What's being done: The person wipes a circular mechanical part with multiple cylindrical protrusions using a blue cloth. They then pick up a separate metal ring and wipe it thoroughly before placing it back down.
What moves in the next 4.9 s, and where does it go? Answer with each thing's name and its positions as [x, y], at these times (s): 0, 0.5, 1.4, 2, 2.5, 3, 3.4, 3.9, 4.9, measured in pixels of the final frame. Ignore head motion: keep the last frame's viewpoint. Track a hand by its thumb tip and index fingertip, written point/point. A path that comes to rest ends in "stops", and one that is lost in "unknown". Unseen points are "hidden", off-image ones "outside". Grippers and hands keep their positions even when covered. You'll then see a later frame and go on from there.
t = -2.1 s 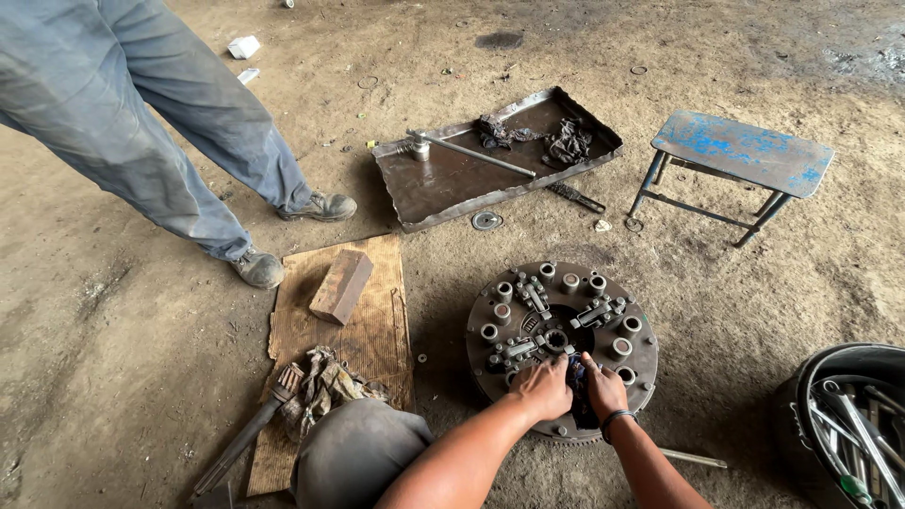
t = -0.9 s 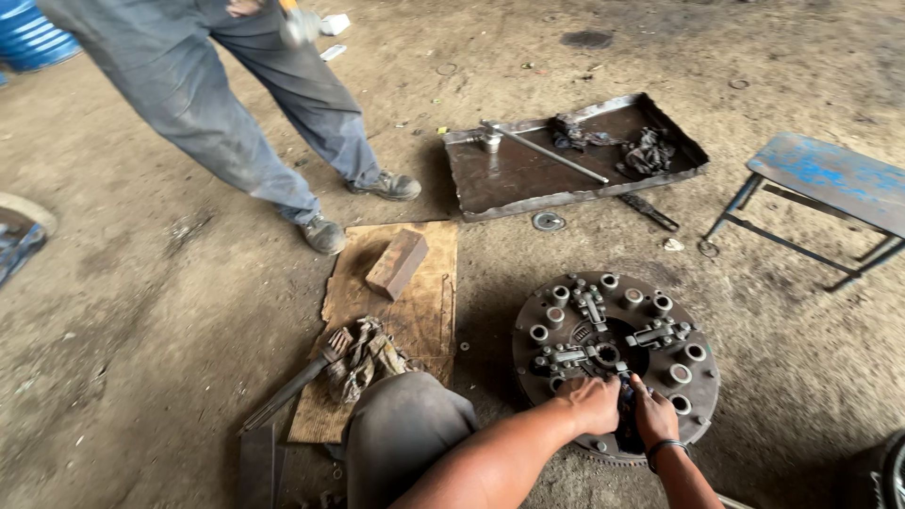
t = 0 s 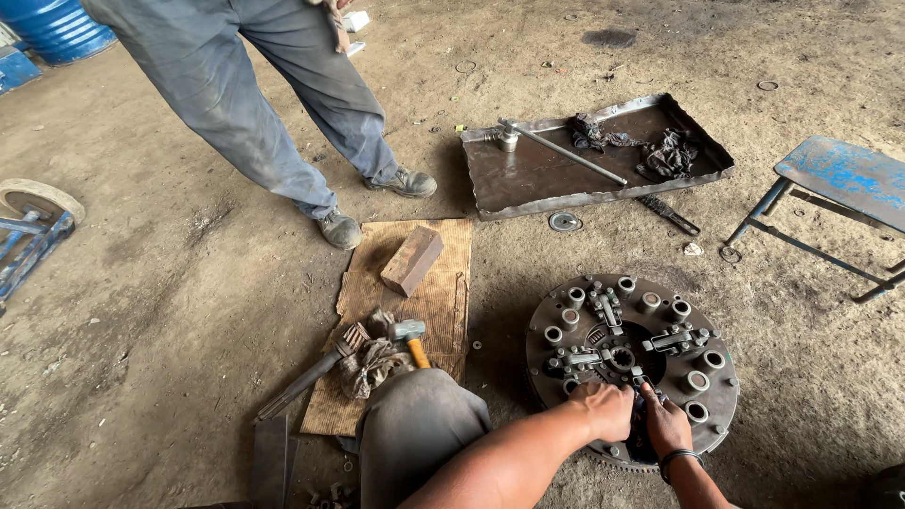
blue patterned cloth: [639, 421] [639, 424] [639, 432] [638, 438] [638, 443] [637, 442] [648, 396] [642, 387] [639, 343]
left hand: [612, 423]/[617, 396] [613, 426]/[617, 396] [613, 428]/[618, 393] [614, 430]/[617, 400] [612, 431]/[616, 402] [615, 430]/[616, 408] [638, 408]/[634, 384] [628, 395]/[629, 384] [636, 351]/[629, 348]
right hand: [647, 386]/[647, 403] [646, 388]/[648, 406] [644, 389]/[645, 409] [642, 394]/[643, 413] [643, 398]/[645, 415] [642, 397]/[643, 418] [663, 368]/[646, 386] [655, 358]/[643, 372] [653, 346]/[650, 351]

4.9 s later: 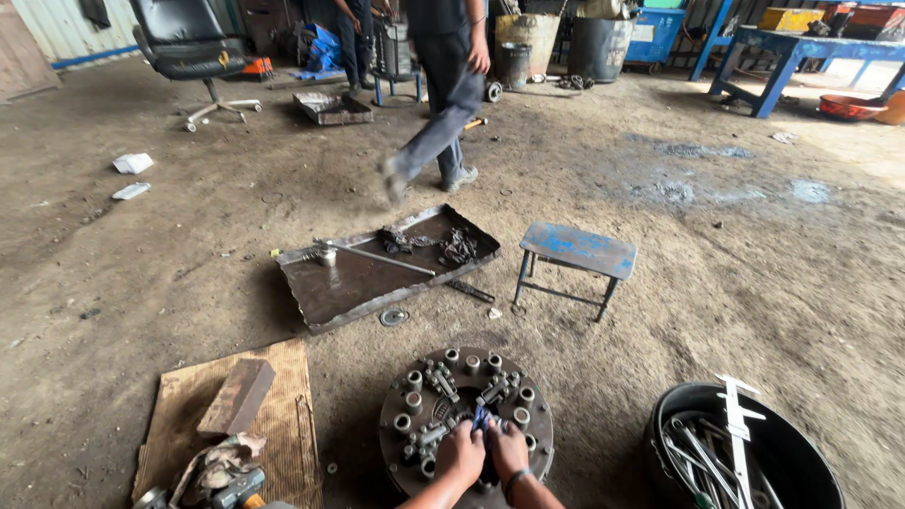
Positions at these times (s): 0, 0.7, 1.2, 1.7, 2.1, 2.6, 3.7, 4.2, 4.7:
blue patterned cloth: [481, 421] [485, 452] [491, 484] [460, 474] [478, 462] [502, 436] outside outside outside
left hand: [480, 430]/[474, 429] [483, 412]/[488, 412] [509, 438]/[499, 427] [465, 406]/[467, 425] [483, 418]/[485, 423] [500, 440]/[488, 418] outside outside [154, 501]/[128, 504]
right hand: [492, 419]/[493, 425] [483, 423]/[464, 441] [490, 440]/[482, 451] [456, 442]/[448, 441] [482, 423]/[472, 422] [514, 421]/[503, 433] outside outside outside

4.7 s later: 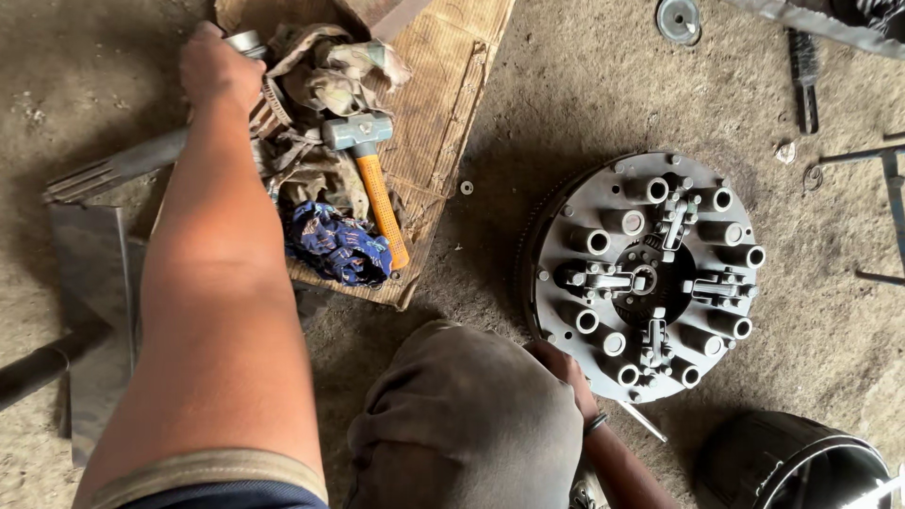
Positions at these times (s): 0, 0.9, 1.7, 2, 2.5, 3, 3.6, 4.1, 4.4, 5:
blue patterned cloth: [339, 245] [339, 245] [678, 362] outside [761, 419] [653, 396] [616, 379] [706, 394] [690, 381] [605, 346]
flanged metal ring: [245, 48] [335, 252] hidden hidden outside outside outside outside outside outside
left hand: [262, 67]/[224, 44] [345, 262]/[327, 258] unknown
right hand: [524, 370]/[524, 355] [548, 407]/[545, 398] outside unknown

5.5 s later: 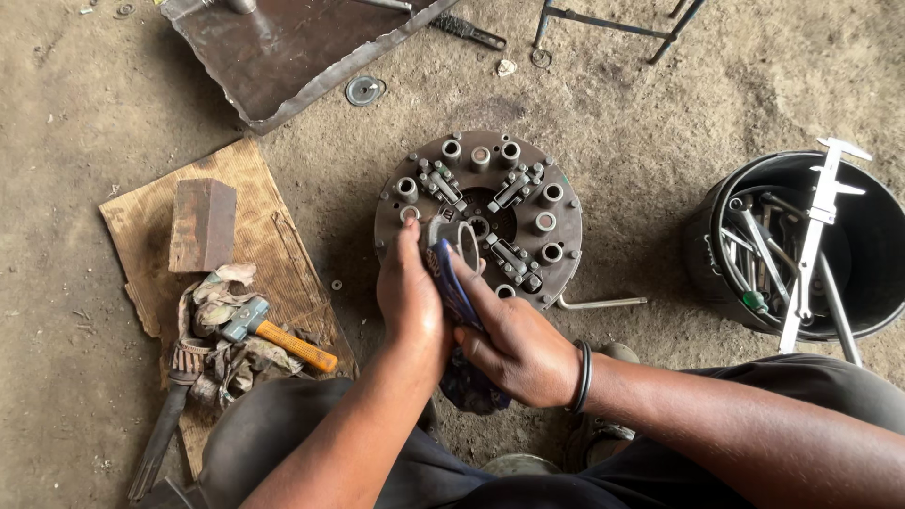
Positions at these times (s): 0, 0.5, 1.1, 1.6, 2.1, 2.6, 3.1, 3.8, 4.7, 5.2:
blue patterned cloth: [460, 304] [476, 312] [455, 282] [455, 344] [490, 299] [477, 304] [460, 308] [450, 308] [445, 303] [443, 283]
flanged metal ring: [452, 247] [413, 223] [431, 224] [396, 202] [406, 222] [413, 227] [435, 228] [434, 230] [429, 227] [440, 227]
left hand: [401, 223]/[431, 225] [354, 194]/[403, 186] [384, 211]/[411, 204] [328, 186]/[359, 167] [341, 194]/[395, 180] [355, 198]/[395, 187] [378, 205]/[406, 193] [375, 209]/[405, 195] [374, 205]/[404, 194] [391, 215]/[413, 199]
right hand: [465, 337]/[451, 242] [482, 333]/[451, 283] [459, 319]/[440, 247] [467, 364]/[442, 312] [490, 324]/[474, 260] [488, 341]/[458, 261] [474, 368]/[441, 255] [467, 375]/[425, 279] [464, 365]/[422, 276] [459, 344]/[420, 257]

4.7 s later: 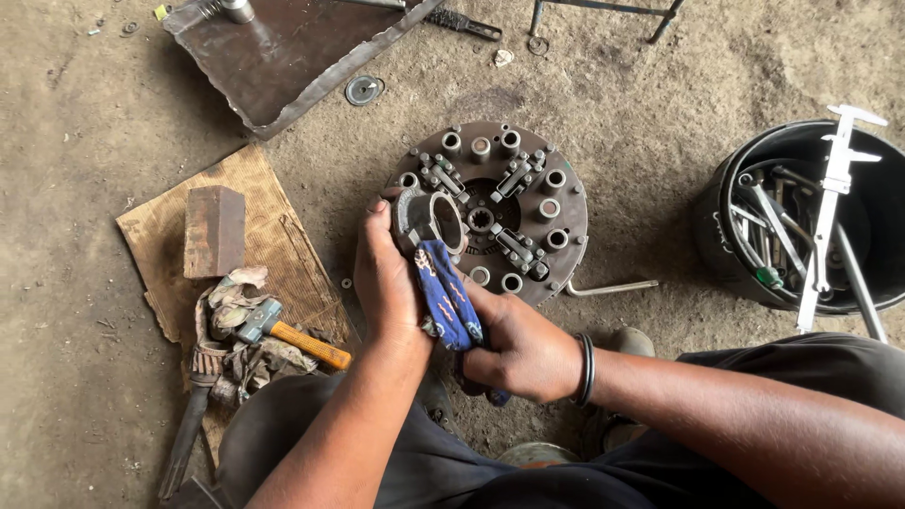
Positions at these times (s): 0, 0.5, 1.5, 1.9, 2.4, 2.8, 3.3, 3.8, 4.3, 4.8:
blue patterned cloth: [448, 300] [445, 280] [493, 365] [479, 360] [466, 366] [474, 362] [481, 366] [488, 357] [497, 346] [499, 343]
flanged metal ring: [430, 225] [440, 224] [425, 225] [444, 231] [447, 234] [445, 235] [437, 231] [425, 226] [413, 227] [419, 232]
left hand: [374, 205]/[404, 193] [391, 215]/[412, 197] [358, 199]/[401, 170] [377, 208]/[411, 181] [385, 216]/[414, 191] [383, 215]/[410, 191] [376, 212]/[399, 189] [363, 205]/[385, 186] [351, 205]/[401, 189] [360, 204]/[409, 188]
right hand: [469, 361]/[424, 273] [463, 340]/[421, 255] [501, 400]/[482, 364] [501, 384]/[444, 261] [490, 390]/[441, 249] [494, 387]/[443, 247] [500, 388]/[446, 256] [509, 384]/[453, 257] [511, 372]/[462, 319] [517, 367]/[452, 273]

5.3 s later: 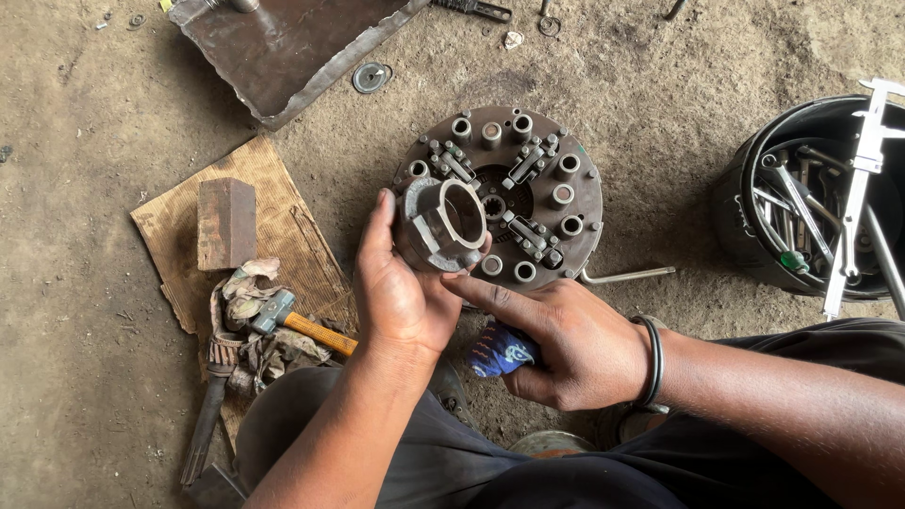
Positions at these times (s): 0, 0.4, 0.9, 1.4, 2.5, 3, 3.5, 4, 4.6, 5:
blue patterned cloth: [502, 349] [505, 347] [507, 347] [528, 317] [540, 260] [532, 283] [525, 307] [520, 266] stops
flanged metal ring: [441, 223] [425, 219] [420, 221] [426, 239] [463, 262] [462, 265] [403, 248] [439, 259] stops
left hand: [376, 199]/[430, 186] [359, 199]/[424, 179] [362, 199]/[436, 175] [367, 190]/[449, 180] [412, 215]/[469, 204] [406, 215]/[461, 205] [354, 194]/[424, 187] [391, 210]/[455, 202] stops
right hand: [525, 377]/[452, 269] [529, 374]/[459, 274] [530, 374]/[459, 275] [521, 334]/[515, 294] [524, 248]/[529, 225] [515, 261]/[518, 260] [500, 289]/[492, 271] [505, 271]/[531, 270] [503, 253]/[511, 258] [499, 259]/[502, 260]

